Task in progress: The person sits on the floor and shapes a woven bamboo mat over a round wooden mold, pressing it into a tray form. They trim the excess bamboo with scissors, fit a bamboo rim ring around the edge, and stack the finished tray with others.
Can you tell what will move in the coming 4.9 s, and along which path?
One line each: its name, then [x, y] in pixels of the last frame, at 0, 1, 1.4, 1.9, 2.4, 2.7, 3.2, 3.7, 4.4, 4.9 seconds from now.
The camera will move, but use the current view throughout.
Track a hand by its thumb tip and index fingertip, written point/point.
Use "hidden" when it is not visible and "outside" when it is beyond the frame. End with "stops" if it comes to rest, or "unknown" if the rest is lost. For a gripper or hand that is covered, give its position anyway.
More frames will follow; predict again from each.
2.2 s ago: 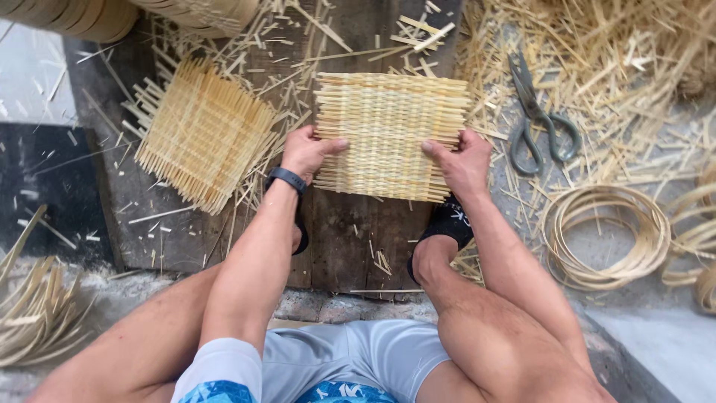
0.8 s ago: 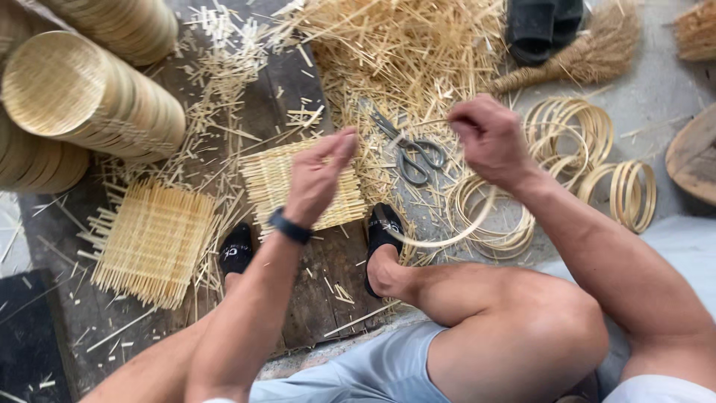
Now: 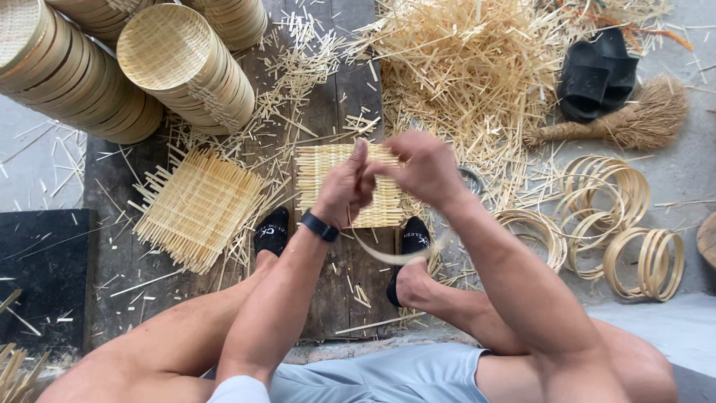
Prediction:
thin bamboo rim ring: [401, 209] [356, 187] [351, 182] [355, 197] [354, 198] [356, 199] [357, 197] [361, 200] [366, 203] [359, 203]
left hand: [347, 140]/[361, 170] [309, 143]/[303, 168] [299, 152]/[299, 174] [316, 194]/[314, 190] [317, 197]/[314, 190] [319, 198]/[314, 192] [321, 195]/[315, 191] [359, 170]/[361, 162] [362, 175]/[364, 169] [360, 168]/[357, 170]
right hand: [385, 157]/[385, 149] [415, 151]/[415, 180] [411, 161]/[411, 186] [390, 188]/[394, 184] [391, 193]/[394, 190] [392, 193]/[394, 188] [389, 193]/[393, 187] [337, 247]/[342, 200] [337, 249]/[337, 209] [363, 167]/[364, 166]

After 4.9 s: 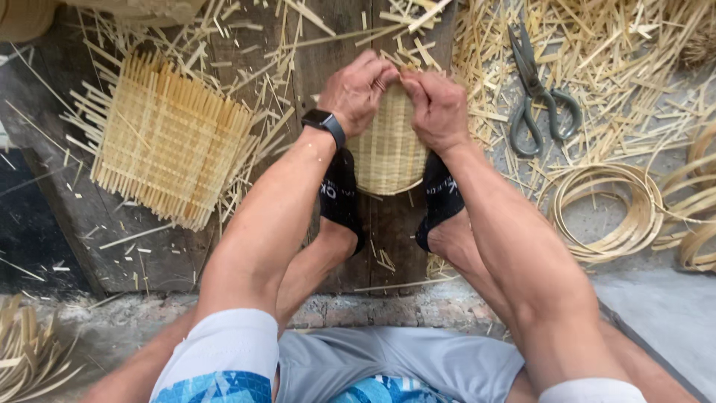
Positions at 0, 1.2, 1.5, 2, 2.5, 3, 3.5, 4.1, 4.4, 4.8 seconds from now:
woven bamboo mat: [389, 132] [397, 120] [407, 124] [402, 130] [391, 133] [393, 132] [395, 134] [388, 127] [388, 126] [391, 131]
thin bamboo rim ring: [389, 133] [386, 118] [394, 121] [393, 128] [384, 130] [387, 131] [389, 133] [381, 126] [383, 125] [384, 131]
round wooden mold: hidden [388, 116] [394, 121] [394, 127] [385, 130] [388, 132] [391, 134] [383, 127] [383, 126] [385, 133]
gray metal scissors: [537, 94] [514, 82] [516, 135] [454, 112] [466, 105] [461, 114] [452, 106] [464, 105] [459, 105] [455, 109]
left hand: [396, 73]/[392, 72] [412, 136]/[370, 84] [410, 146]/[408, 88] [422, 146]/[381, 92] [396, 166]/[405, 98] [419, 158]/[382, 93] [398, 177]/[418, 108] [414, 161]/[395, 92] [399, 165]/[407, 103] [384, 180]/[416, 125]
right hand: [403, 75]/[403, 71] [509, 129]/[538, 101] [501, 166]/[513, 161] [471, 133]/[494, 121] [483, 118]/[504, 119] [482, 125]/[498, 115] [479, 122]/[500, 112] [479, 119]/[502, 107] [481, 113]/[495, 109] [473, 116]/[492, 113]

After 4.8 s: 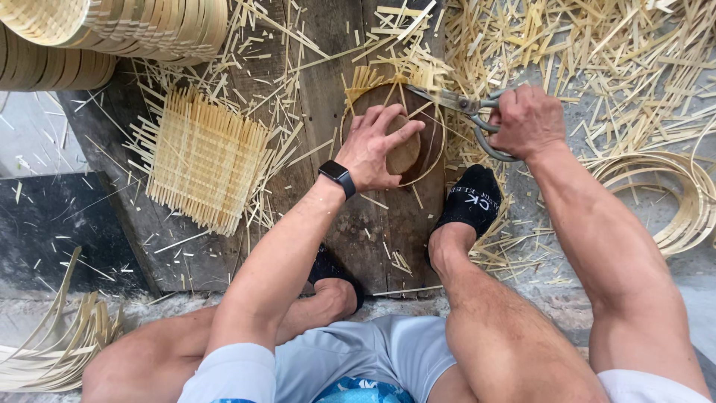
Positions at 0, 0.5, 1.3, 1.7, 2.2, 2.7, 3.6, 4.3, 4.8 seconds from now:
woven bamboo mat: [392, 131] [393, 131] [397, 136] [395, 137] [399, 135] [402, 139] [405, 143] stops
thin bamboo rim ring: [392, 133] [393, 132] [397, 136] [395, 137] [399, 135] [402, 139] [405, 143] stops
round wooden mold: [393, 134] [393, 134] [397, 137] [395, 138] [399, 136] [402, 140] stops
gray metal scissors: [471, 106] [473, 113] [474, 104] [476, 108] [540, 76] [491, 116] [563, 77] [558, 68] [558, 68]
left hand: [396, 181]/[421, 124] [427, 162]/[394, 102] [421, 170]/[411, 103] [402, 177]/[424, 117] [426, 166]/[405, 103] [424, 167]/[412, 107] [403, 93]/[388, 79] [381, 80]/[374, 84] [366, 134]/[363, 131]
right hand: [488, 111]/[508, 106] [490, 126]/[511, 118] [494, 115]/[514, 102] [494, 118]/[518, 107] [528, 101]/[556, 102] [508, 125]/[529, 129] [532, 119]/[571, 91] [458, 161]/[464, 160] [455, 146]/[456, 148]

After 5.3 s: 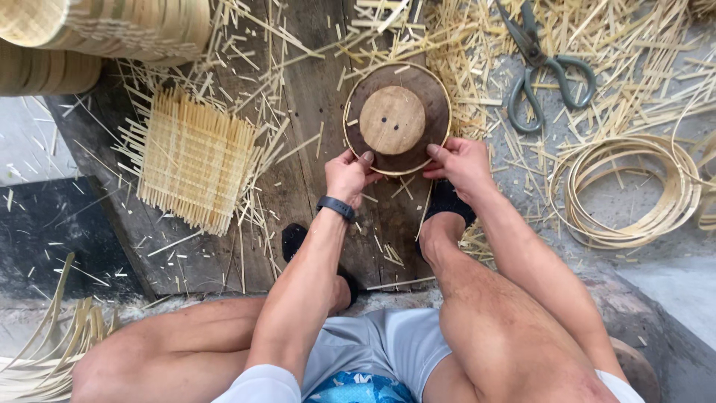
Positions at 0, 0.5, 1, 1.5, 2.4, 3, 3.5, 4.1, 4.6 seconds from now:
woven bamboo mat: [397, 119] [409, 106] [359, 110] outside hidden hidden hidden hidden hidden
woven bamboo mat: hidden hidden [186, 156] [186, 156] [186, 156] [179, 139] [158, 141] [110, 108] [390, 115]
thin bamboo rim ring: [397, 119] [411, 105] [359, 110] outside hidden hidden hidden hidden hidden
round wooden mold: [396, 119] [426, 119] [523, 112] [518, 107] [447, 88] [401, 104] [380, 104] [380, 104] hidden
left hand: [369, 150]/[372, 144] [390, 134]/[382, 104] [407, 128]/[387, 103] [130, 6]/outside [273, 88]/[279, 73] [252, 164]/[192, 104] [169, 154]/[176, 149] [139, 139]/[138, 130] [388, 192]/[394, 166]
right hand: [430, 145]/[427, 148] [421, 142]/[438, 111] [497, 126]/[559, 83] [493, 120]/[552, 76] [489, 83]/[466, 62] [451, 112]/[444, 115] [443, 119]/[437, 124] [449, 119]/[442, 121] [429, 115]/[432, 101]

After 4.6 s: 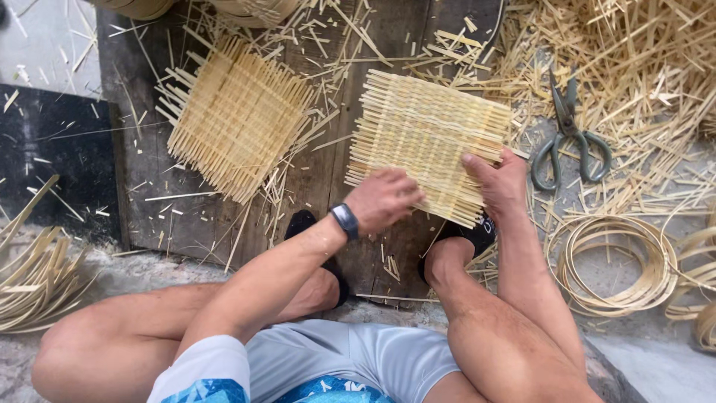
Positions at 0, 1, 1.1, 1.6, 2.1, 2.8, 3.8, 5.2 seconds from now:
woven bamboo mat: [431, 146] [387, 144] [384, 143] [426, 144] stops
thin bamboo rim ring: hidden hidden hidden [562, 262] [514, 304] [465, 200] [423, 140] [422, 145]
left hand: [409, 214]/[424, 191] [355, 148]/[338, 120] [350, 145]/[324, 111] [502, 186]/[506, 163] [488, 144]/[461, 214] [426, 108]/[423, 146] [377, 123]/[378, 113] [380, 124]/[374, 117]
right hand: [465, 156]/[469, 145] [545, 199]/[564, 195] [619, 249]/[654, 261] [606, 209]/[601, 207] [488, 232]/[497, 222] [588, 141]/[557, 189] [475, 147]/[477, 139] [471, 148]/[478, 143]

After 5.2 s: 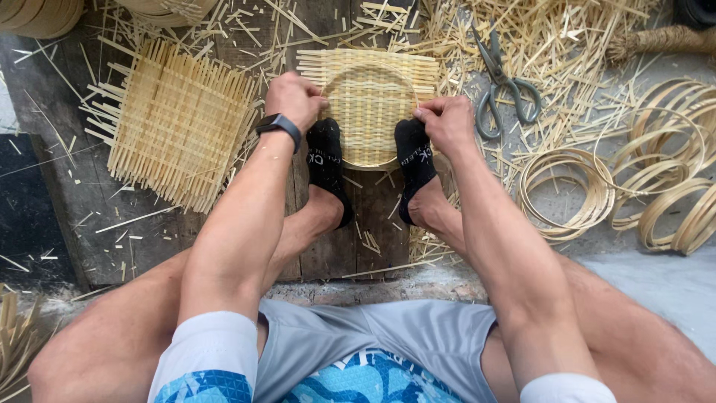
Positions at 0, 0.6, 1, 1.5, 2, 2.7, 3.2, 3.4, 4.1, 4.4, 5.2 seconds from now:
woven bamboo mat: [368, 109] [381, 113] [370, 130] [392, 112] [384, 123] [388, 110] [390, 117] [388, 115] [384, 115] [380, 120] [373, 115]
thin bamboo rim ring: [368, 118] [375, 120] [370, 132] [386, 111] [372, 126] [380, 114] [385, 120] [385, 119] [380, 118] [377, 122] [372, 120]
round wooden mold: hidden hidden hidden hidden [374, 127] [381, 113] [386, 121] [386, 120] [381, 119] [378, 122] [373, 120]
gray metal scissors: [501, 81] [501, 81] [501, 81] [501, 81] [478, 92] [475, 156] [466, 146] [444, 145] [451, 124] [446, 119] [438, 114]
left hand: [324, 104]/[316, 100] [376, 68]/[377, 65] [371, 76]/[369, 80] [382, 98]/[379, 75] [381, 156]/[364, 112] [402, 139]/[376, 78] [403, 153]/[390, 94] [403, 152]/[392, 90] [398, 155]/[394, 96] [382, 160]/[402, 106] [380, 154]/[391, 101]
right hand: [414, 111]/[419, 105] [353, 170]/[352, 132] [386, 79]/[384, 80] [526, 91]/[527, 93] [472, 135]/[501, 117] [463, 166]/[482, 168] [440, 142]/[441, 156] [428, 150]/[435, 172] [463, 129]/[477, 125] [457, 125]/[470, 115] [453, 119]/[467, 110]

